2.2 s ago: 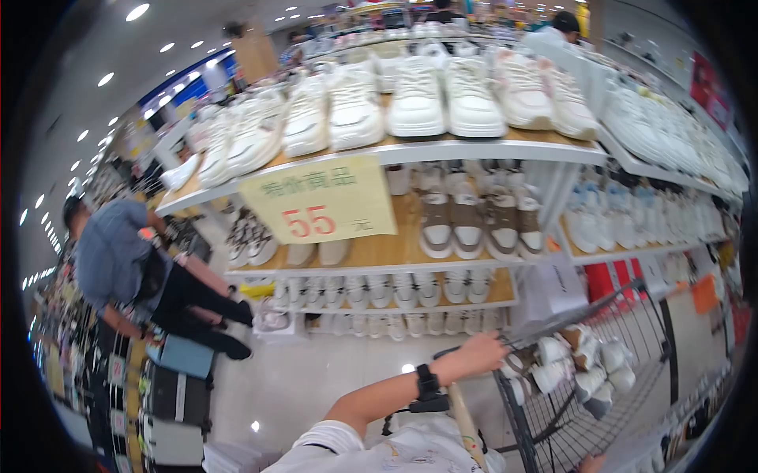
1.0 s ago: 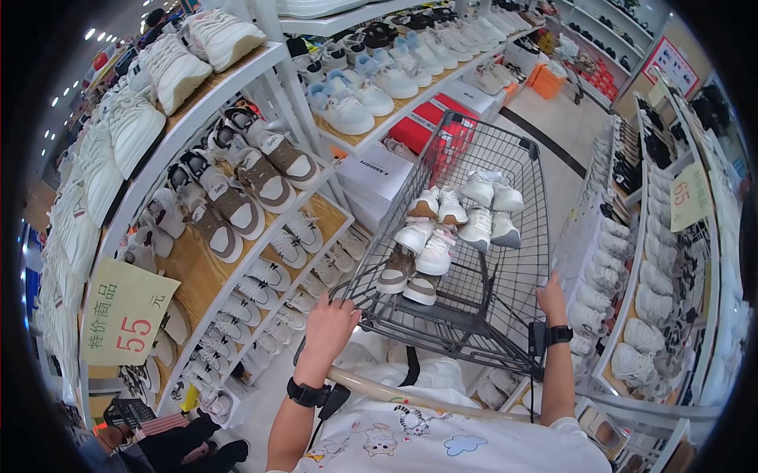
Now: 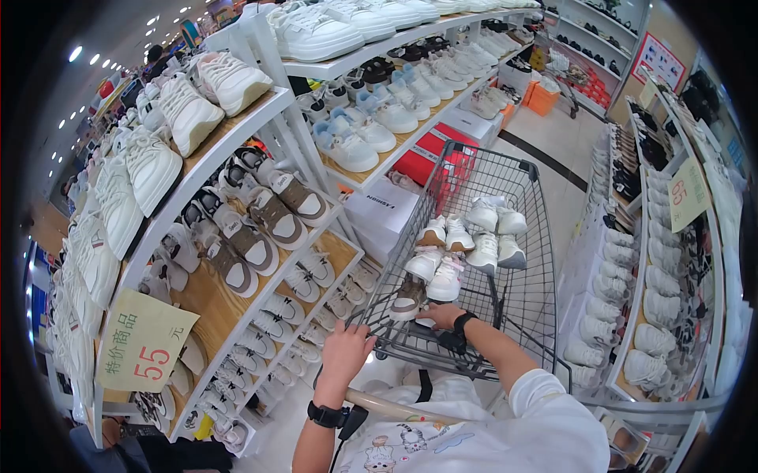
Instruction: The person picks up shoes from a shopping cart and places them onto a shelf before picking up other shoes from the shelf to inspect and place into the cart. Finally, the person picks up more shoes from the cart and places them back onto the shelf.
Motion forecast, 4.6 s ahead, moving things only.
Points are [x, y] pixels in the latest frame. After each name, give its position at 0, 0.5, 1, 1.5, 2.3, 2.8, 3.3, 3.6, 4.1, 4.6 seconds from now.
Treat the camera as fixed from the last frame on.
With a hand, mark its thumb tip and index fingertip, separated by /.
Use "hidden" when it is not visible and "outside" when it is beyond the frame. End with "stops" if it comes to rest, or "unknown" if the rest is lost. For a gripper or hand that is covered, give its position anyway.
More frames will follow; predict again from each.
metal shopping cart: [471, 263] [476, 264] [466, 263] [470, 268] [476, 246] stops
brown and white sneaker: [428, 316] [431, 310] [432, 312] [469, 304] [568, 309] [538, 324] [527, 315] [513, 320] [501, 318] [182, 326]
brown and white sneaker: [407, 299] [407, 299] [407, 299] [407, 299] hidden hidden [422, 296] [420, 295] [404, 268] [155, 355]
left hand: [373, 340]/[365, 336] [376, 340]/[367, 338] [379, 339]/[369, 337] [384, 348]/[380, 334] [410, 320]/[418, 310] [400, 323]/[417, 322] [407, 312]/[422, 309] [407, 294]/[420, 289] [397, 279]/[407, 257] [188, 384]/[167, 363]
right hand: [434, 332]/[414, 317] [436, 328]/[423, 320] [450, 316]/[433, 304] [506, 304]/[499, 281] [579, 352]/[581, 343] [549, 352]/[562, 336] [544, 346]/[556, 331] [531, 350]/[547, 333] [543, 346]/[557, 328] [258, 320]/[237, 280]

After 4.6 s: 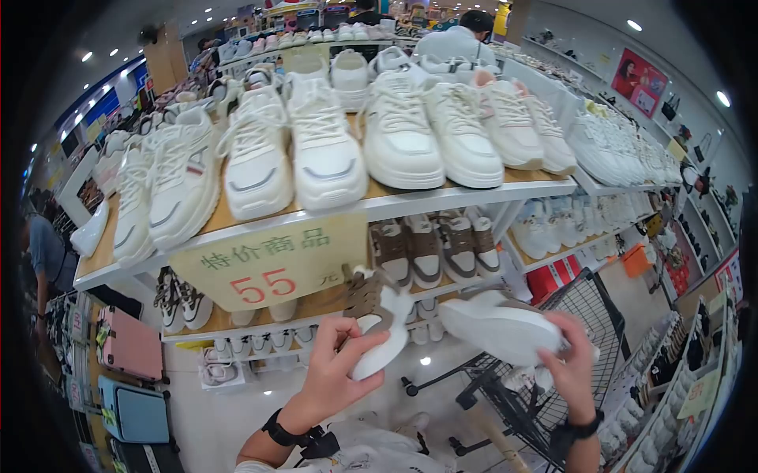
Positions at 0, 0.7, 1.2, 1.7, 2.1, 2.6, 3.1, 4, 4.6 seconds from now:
metal shopping cart: [557, 361] [557, 361] [557, 361] [557, 361] [557, 361] [557, 361] [549, 368] [540, 378] [544, 368]
brown and white sneaker: [501, 330] [350, 278] [363, 300] [364, 274] [350, 295] stops
brown and white sneaker: [377, 320] [312, 284] [329, 317] [321, 302] [315, 302] stops
pink and white sneaker: [531, 380] [531, 380] [531, 380] [531, 380] [531, 380] [531, 380] [531, 380] [531, 380] [499, 388]
left hand: [377, 366]/[384, 338] [332, 326]/[336, 307] [336, 334]/[328, 308] [334, 308]/[324, 293] [333, 321]/[325, 298] [334, 390]/[328, 390] [390, 391]/[392, 386] [456, 405]/[463, 401] [461, 399]/[463, 399]
right hand: [539, 353]/[548, 318] [372, 313]/[349, 299] [375, 313]/[358, 296] [358, 304]/[352, 276] [359, 302]/[353, 283] [454, 356]/[452, 334] [516, 419]/[500, 435] [546, 435]/[546, 427] [501, 381]/[514, 374]

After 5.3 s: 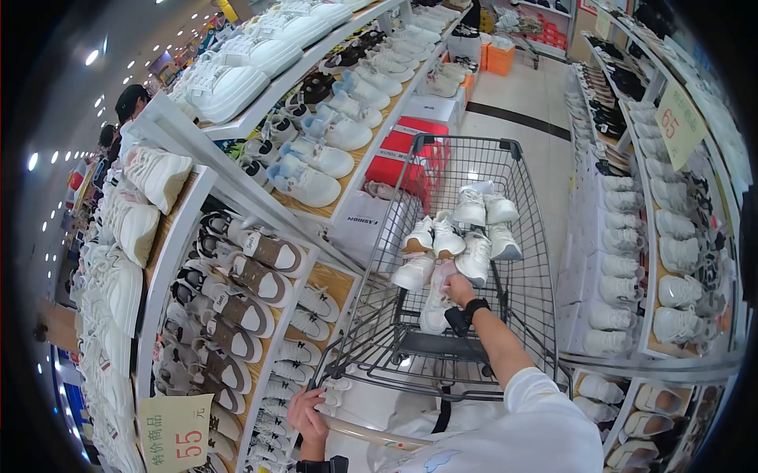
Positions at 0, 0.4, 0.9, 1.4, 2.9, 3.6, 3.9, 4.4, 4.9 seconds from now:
metal shopping cart: [450, 266] [442, 232] [543, 136] stops
pink and white sneaker: [438, 299] [430, 276] [508, 234] [513, 235] [564, 144] [541, 68] [465, 64] [447, 97] [454, 101]
pink and white sneaker: [413, 271] [413, 271] [427, 279] [428, 275] [493, 183] [431, 138] [429, 166] [408, 166] [405, 172]
left hand: [312, 406]/[321, 403] [343, 300]/[345, 287] [415, 266]/[412, 263] [419, 270]/[408, 251] [482, 158]/[485, 168] [417, 132]/[426, 134] [420, 165]/[424, 168] [395, 166]/[399, 166] [400, 184]/[401, 187]
right hand: [444, 289]/[445, 286] [445, 251]/[443, 249] [529, 246]/[529, 239] [539, 249]/[538, 242] [581, 149]/[579, 147] [563, 62]/[560, 61] [485, 56]/[482, 55] [460, 101]/[457, 97] [469, 111]/[461, 105]

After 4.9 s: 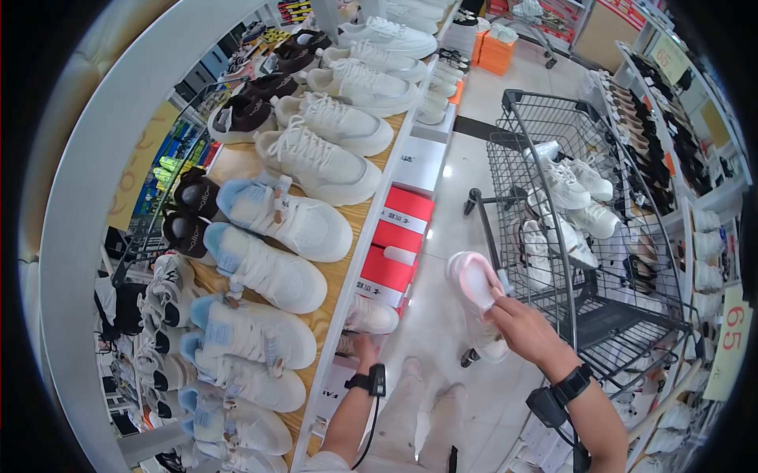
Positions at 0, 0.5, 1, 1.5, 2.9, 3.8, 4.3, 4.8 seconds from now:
pink and white sneaker: [478, 303] [490, 302] [387, 279] [379, 278] [381, 284] [374, 290] stops
left hand: [364, 334]/[366, 332] [503, 342]/[470, 310] [395, 279]/[387, 277] [389, 281]/[363, 298] [356, 288]/[350, 285] [356, 306]/[340, 297] [440, 397]/[435, 398] [500, 414]/[498, 393]
right hand: [505, 328]/[494, 316] [509, 317]/[506, 309] [508, 327]/[504, 313] [508, 327]/[506, 314] [507, 315]/[498, 287] [489, 324]/[479, 310] [498, 320]/[492, 312] [515, 338]/[504, 331]

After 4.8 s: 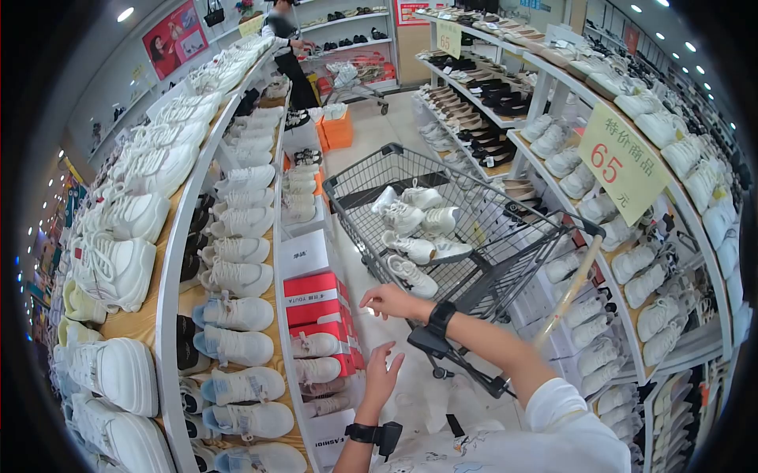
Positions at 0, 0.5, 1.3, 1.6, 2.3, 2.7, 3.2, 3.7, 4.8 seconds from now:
metal shopping cart: [444, 246] [441, 255] [457, 269] [448, 290] stops
left hand: [401, 356]/[393, 345] [432, 306]/[401, 289] [414, 348]/[409, 347] [470, 330]/[454, 315] [552, 338]/[539, 339] [536, 340]/[531, 349] [551, 343]/[551, 343] [543, 341]/[514, 321] [534, 335]/[505, 317]
right hand: [369, 305]/[363, 307] [529, 227]/[523, 229] [501, 291]/[500, 292] [478, 264]/[472, 266] [495, 268]/[492, 259] [469, 305]/[468, 300] [468, 304]/[457, 308] [481, 288]/[477, 286] [480, 276]/[473, 275]

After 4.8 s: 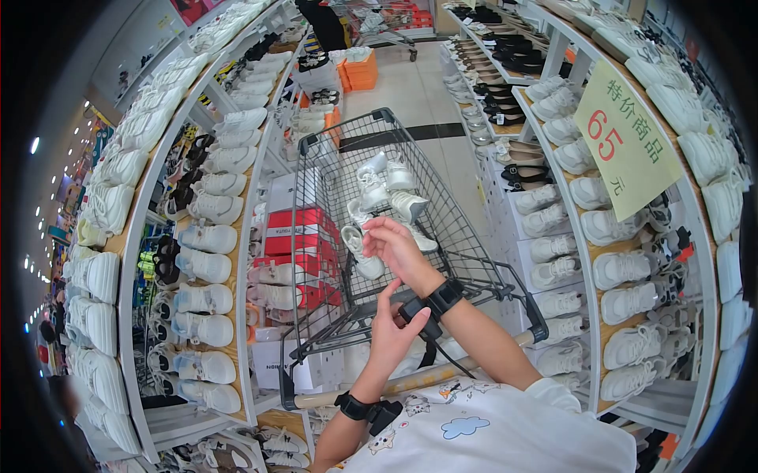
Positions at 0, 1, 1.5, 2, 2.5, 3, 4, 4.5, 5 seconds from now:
left hand: [422, 312]/[397, 281] [284, 238]/[290, 224] [279, 208]/[282, 197] [277, 234]/[280, 218] [294, 226]/[304, 214] [242, 254]/[242, 234] [229, 245]/[230, 231] [226, 245]/[229, 228] [289, 261]/[289, 252]
right hand: [373, 230]/[365, 228] [340, 282]/[334, 278] [337, 380]/[314, 331] [343, 387]/[313, 343] [346, 387]/[323, 339] [343, 399]/[311, 344] [346, 377]/[330, 347] [348, 372]/[343, 342] [393, 267]/[372, 275]

